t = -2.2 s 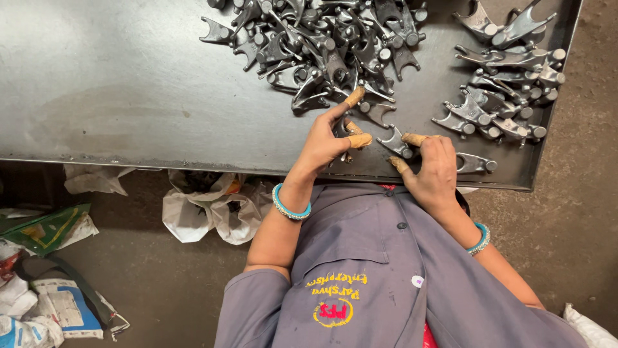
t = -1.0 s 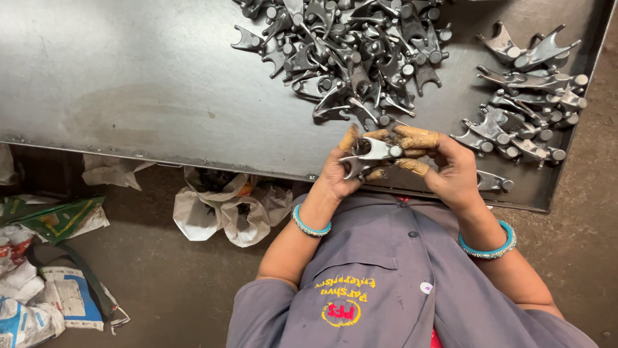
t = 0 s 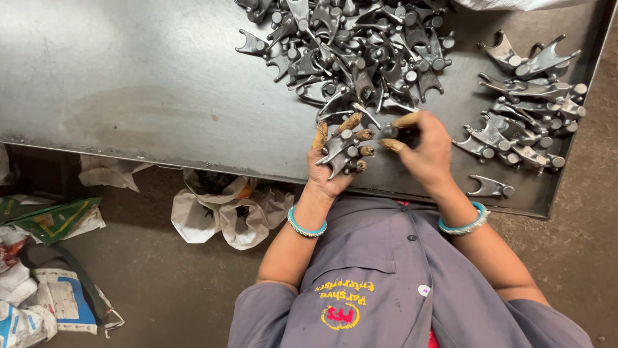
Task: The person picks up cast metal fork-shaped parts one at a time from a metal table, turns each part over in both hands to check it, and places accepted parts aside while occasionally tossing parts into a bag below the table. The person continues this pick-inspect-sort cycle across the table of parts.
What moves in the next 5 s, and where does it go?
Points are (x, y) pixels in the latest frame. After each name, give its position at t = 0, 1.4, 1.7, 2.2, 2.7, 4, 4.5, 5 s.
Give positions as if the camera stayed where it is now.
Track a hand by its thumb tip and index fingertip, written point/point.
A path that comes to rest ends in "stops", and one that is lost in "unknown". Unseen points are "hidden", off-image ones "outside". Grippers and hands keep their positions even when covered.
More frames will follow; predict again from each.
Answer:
bunch of metal fork parts: (343, 161) (370, 186) (371, 185) (372, 183) (374, 181) (373, 180) (374, 181) (399, 160)
cast metal fork part: (394, 130) (370, 174) (370, 172) (371, 169) hidden hidden hidden hidden
cast metal fork part: (399, 105) (417, 135) (430, 144) (432, 135) (381, 165) (378, 162) (378, 159) hidden
cast metal fork part: hidden (389, 113) (389, 113) (389, 113) (389, 113) (435, 137) (375, 175) (404, 145)
left hand: (320, 131)/(358, 118) (360, 145)/(405, 155) (361, 145)/(405, 155) (361, 144)/(406, 151) (367, 147)/(404, 147) (364, 150)/(403, 151) (364, 149)/(401, 148) (386, 117)/(429, 118)
right hand: (386, 142)/(401, 125) (421, 153)/(441, 121) (446, 155)/(448, 131) (465, 137)/(442, 130) (405, 148)/(412, 137) (448, 125)/(450, 111) (403, 163)/(403, 153) (469, 129)/(472, 123)

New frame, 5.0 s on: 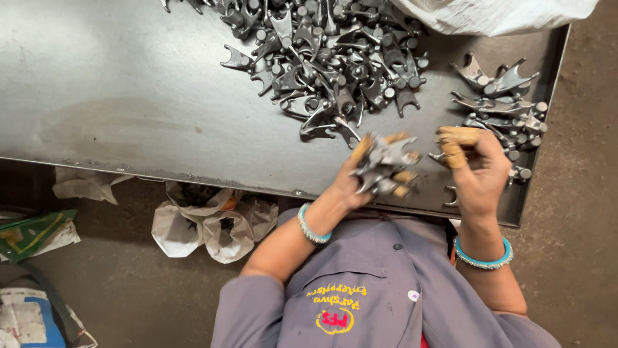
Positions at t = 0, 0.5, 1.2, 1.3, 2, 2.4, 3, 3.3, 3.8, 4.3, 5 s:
cast metal fork part: (407, 99) (407, 99) (405, 99) (405, 112) (412, 165) (405, 165) (395, 161) (381, 168) (355, 176) (349, 172) (347, 171)
right hand: (444, 143)/(447, 137) (421, 132)/(425, 126) (388, 114)/(402, 82) (390, 121)/(400, 101) (432, 160)/(427, 143) (426, 159)/(426, 143) (413, 162)/(410, 157) (401, 172)/(401, 164) (416, 141)/(424, 131) (411, 141)/(408, 123) (404, 151)/(412, 124)

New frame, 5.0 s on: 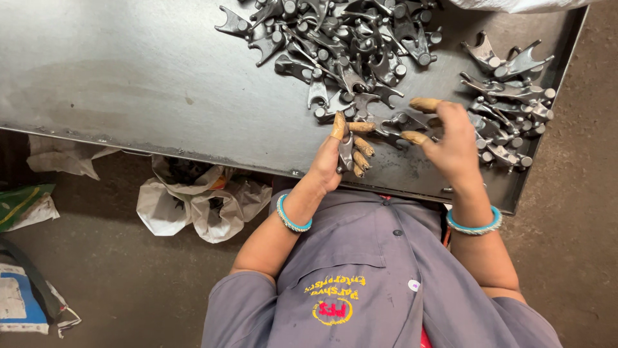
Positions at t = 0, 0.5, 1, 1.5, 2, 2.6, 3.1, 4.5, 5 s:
cast metal fork part: (346, 152) (353, 150) (374, 156) (362, 169) (354, 169) hidden hidden hidden hidden
cast metal fork part: (406, 121) (412, 119) (416, 144) (393, 137) (364, 159) (344, 139) (351, 140) hidden hidden
cast metal fork part: (391, 139) (391, 139) (391, 139) (391, 139) (391, 139) (417, 155) (414, 150) (376, 155) (284, 125)
cast metal fork part: (377, 124) (377, 124) (377, 124) (377, 124) (377, 124) (377, 124) (377, 124) (377, 124) (395, 145)
left hand: (336, 118)/(370, 127) (373, 148)/(375, 137) (396, 161)/(398, 155) (376, 137)/(389, 142) (356, 133)/(374, 139) (360, 142)/(357, 122) (370, 143)/(371, 124) (359, 120)/(394, 139) (312, 125)/(302, 93)
right hand: (407, 133)/(417, 105) (404, 125)/(412, 107) (444, 146)/(444, 122) (418, 147)/(412, 138) (388, 172)/(395, 155) (417, 157)/(428, 145) (414, 161)/(428, 143) (400, 170)/(407, 146) (405, 154)/(394, 138)

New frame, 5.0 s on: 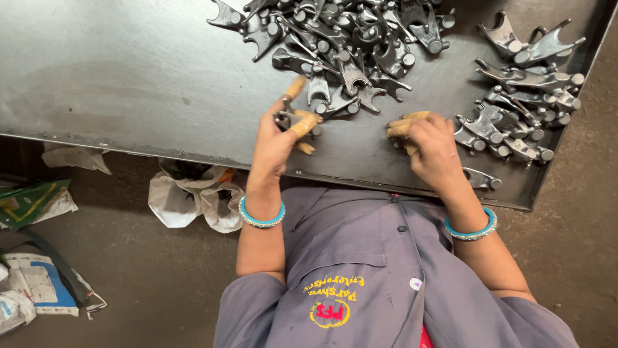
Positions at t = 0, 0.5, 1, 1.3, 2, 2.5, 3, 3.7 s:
cast metal fork part: (284, 120) (313, 132) (339, 138) (358, 146) hidden hidden hidden hidden
cast metal fork part: (401, 138) (417, 139) (425, 132) (420, 138) (359, 164) (344, 155) (358, 155) (352, 159)
cast metal fork part: hidden hidden (369, 109) (381, 109) (390, 110) (413, 124) (429, 133) (360, 140)
left hand: (313, 120)/(302, 84) (338, 138)/(334, 110) (351, 151)/(354, 122) (375, 160)/(376, 134) (361, 126)/(383, 138) (341, 118)/(369, 129) (355, 121)/(386, 125) (348, 128)/(378, 122)
right hand: (413, 146)/(401, 130) (437, 146)/(450, 115) (445, 136)/(442, 115) (446, 131)/(435, 126) (394, 126)/(412, 104) (402, 137)/(429, 115) (447, 128)/(434, 136) (424, 154)/(433, 127)

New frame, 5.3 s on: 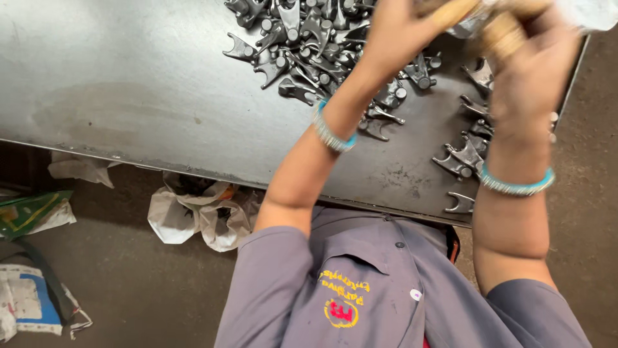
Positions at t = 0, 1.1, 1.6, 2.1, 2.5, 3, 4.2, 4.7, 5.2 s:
cast metal fork part: hidden (404, 167) (412, 162) (414, 170) (358, 165) (355, 160) (343, 171) hidden hidden
cast metal fork part: hidden (383, 145) (383, 145) (383, 145) (410, 130) (423, 137) (346, 164) (354, 181) hidden
cast metal fork part: hidden (354, 144) (372, 150) (396, 150) (396, 150) (396, 150) (410, 154) (368, 169) (339, 157)
cast metal fork part: hidden hidden (363, 133) (374, 135) (380, 131) (380, 131) (380, 131) (380, 131) (382, 143)
left hand: (458, 5)/outside (358, 154)/(345, 119) (366, 156)/(355, 130) (366, 156)/(361, 137) (354, 145)/(364, 146) (352, 142)/(363, 143) (341, 138)/(360, 144) (347, 141)/(382, 150) (341, 140)/(345, 121)
right hand: (501, 32)/(503, 24) (406, 181)/(419, 161) (410, 172)/(425, 157) (425, 161)/(417, 150) (400, 142)/(409, 119) (435, 136)/(444, 121) (420, 154)/(428, 137) (393, 162)/(392, 145) (397, 153)/(392, 145)

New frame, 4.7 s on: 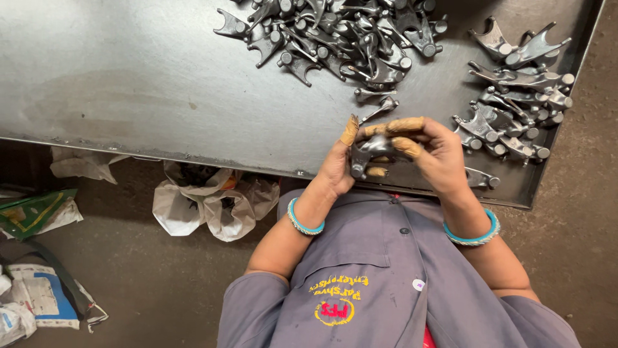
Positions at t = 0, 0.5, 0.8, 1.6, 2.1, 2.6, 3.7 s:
cast metal fork part: (373, 148) (341, 138) (351, 138) (362, 152) (360, 150) (376, 164) hidden
cast metal fork part: (381, 107) (386, 121) (386, 147) (391, 152) (425, 139) (408, 142) (352, 145)
cast metal fork part: (374, 93) (374, 93) (374, 93) (383, 108) (383, 109) (404, 121) (415, 135)
left hand: (349, 121)/(386, 128) (343, 119)/(346, 100) (358, 119)/(354, 94) (372, 133)/(376, 115) (366, 134)/(368, 107) (380, 132)/(394, 139) (342, 116)/(375, 126)
right hand: (399, 140)/(397, 122) (402, 131)/(397, 122) (422, 128)/(429, 116) (402, 159)/(413, 141) (451, 142)/(439, 137) (423, 153)/(423, 140) (437, 139)/(449, 113)

